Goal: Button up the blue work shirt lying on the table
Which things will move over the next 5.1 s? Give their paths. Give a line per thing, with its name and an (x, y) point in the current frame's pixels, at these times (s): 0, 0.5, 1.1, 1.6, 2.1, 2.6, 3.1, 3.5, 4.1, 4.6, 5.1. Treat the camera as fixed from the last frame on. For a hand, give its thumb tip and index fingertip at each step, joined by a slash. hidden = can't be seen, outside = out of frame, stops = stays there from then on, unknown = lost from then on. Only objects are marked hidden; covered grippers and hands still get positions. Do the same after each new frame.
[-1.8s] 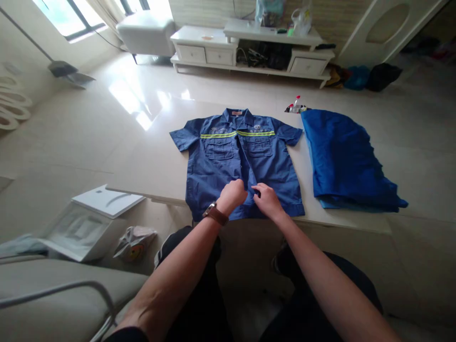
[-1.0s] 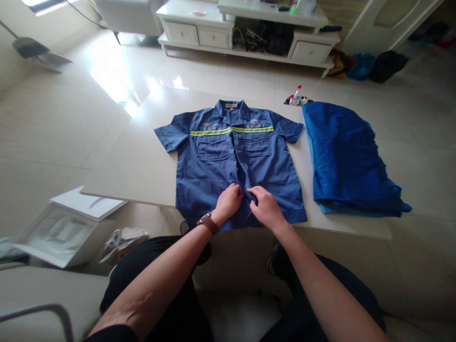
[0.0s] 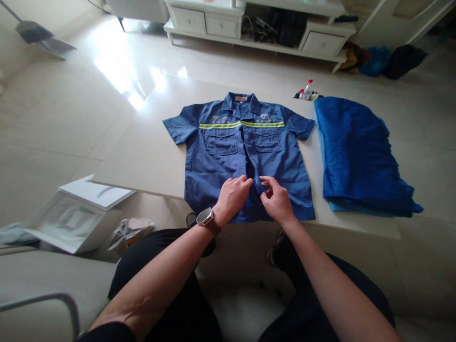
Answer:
left hand: (247, 188)/(250, 187) (248, 187)/(250, 187) (249, 187)/(254, 187) (250, 187)/(254, 187) (250, 187)/(254, 187) (253, 186)/(255, 187) stops
right hand: (264, 193)/(258, 179) (264, 193)/(258, 179) (260, 193)/(256, 179) (259, 187)/(255, 180) (258, 188)/(254, 181) (258, 189)/(253, 184) (257, 188)/(253, 184) (257, 188)/(256, 185) (257, 187)/(255, 190) stops

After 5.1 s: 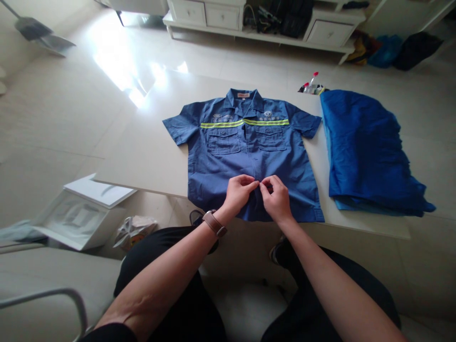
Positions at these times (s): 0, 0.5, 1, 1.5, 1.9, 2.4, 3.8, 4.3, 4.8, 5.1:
blue work shirt with reflective stripe: (249, 153) (249, 154) (249, 154) (249, 154) (249, 155) (250, 155) (250, 154) (248, 156) (247, 162) (248, 168)
left hand: (260, 182)/(256, 182) (261, 183)/(256, 184) (259, 189)/(258, 184) (261, 188)/(255, 189) (260, 190)/(254, 191) (257, 187)/(252, 189) (257, 187)/(254, 187) (255, 195)/(257, 187) (249, 208)/(251, 203) (251, 219)/(255, 208)
right hand: (263, 183)/(262, 188) (263, 184)/(264, 189) (260, 183)/(265, 186) (260, 183)/(263, 186) (260, 183)/(264, 186) (259, 184)/(261, 187) (261, 183)/(263, 188) (257, 188)/(262, 190) (258, 193)/(260, 196) (253, 191)/(257, 187)

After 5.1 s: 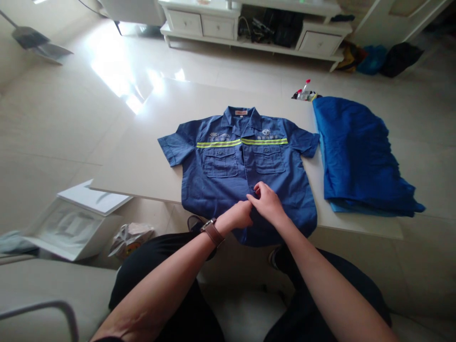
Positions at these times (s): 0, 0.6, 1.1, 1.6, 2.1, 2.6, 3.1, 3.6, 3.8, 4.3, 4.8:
left hand: (249, 223)/(253, 213) (250, 197)/(252, 195) (243, 198)/(245, 195) (244, 196)/(247, 192) (243, 197)/(243, 194) (248, 191)/(248, 191) (248, 193)/(248, 195) (249, 192)/(250, 195) (250, 192)/(250, 195) (250, 191)/(249, 192) (254, 189)/(249, 191)

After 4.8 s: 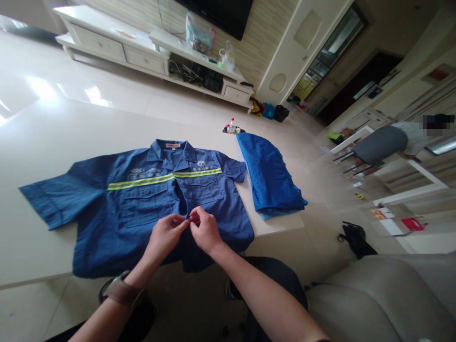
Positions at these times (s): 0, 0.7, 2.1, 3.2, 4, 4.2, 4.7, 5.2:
right hand: (191, 222)/(188, 218) (192, 221)/(190, 218) (193, 219)/(195, 216) stops

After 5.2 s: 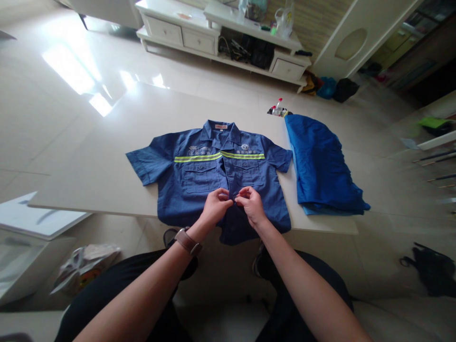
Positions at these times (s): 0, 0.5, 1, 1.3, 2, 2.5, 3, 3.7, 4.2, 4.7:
blue work shirt with reflective stripe: (223, 180) (223, 179) (224, 181) (226, 189) stops
left hand: (235, 204)/(230, 197) (233, 203)/(230, 197) (234, 208)/(234, 204) (235, 226)/(237, 223) (230, 200)/(229, 199) (229, 201)/(231, 201) (230, 200)/(233, 202) (232, 199)/(234, 201) (232, 200)/(232, 199) (232, 202)/(234, 196)

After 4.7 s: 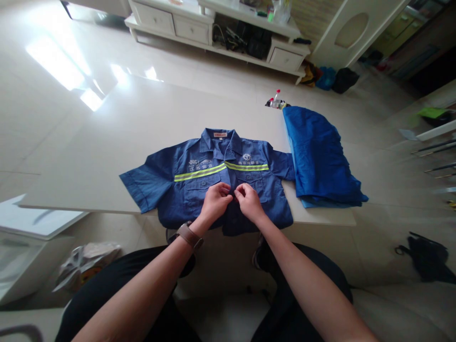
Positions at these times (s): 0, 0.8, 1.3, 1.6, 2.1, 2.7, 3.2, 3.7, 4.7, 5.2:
blue work shirt with reflective stripe: (225, 186) (226, 186) (226, 187) (226, 187) (226, 188) (230, 195) stops
left hand: (230, 197)/(232, 191) (234, 197)/(230, 189) (230, 198)/(229, 191) (231, 197)/(231, 192) (231, 199)/(233, 196) (234, 217)/(240, 216) (229, 196)/(230, 194) (228, 189)/(230, 188) (227, 190)/(232, 190) (227, 190)/(233, 190)

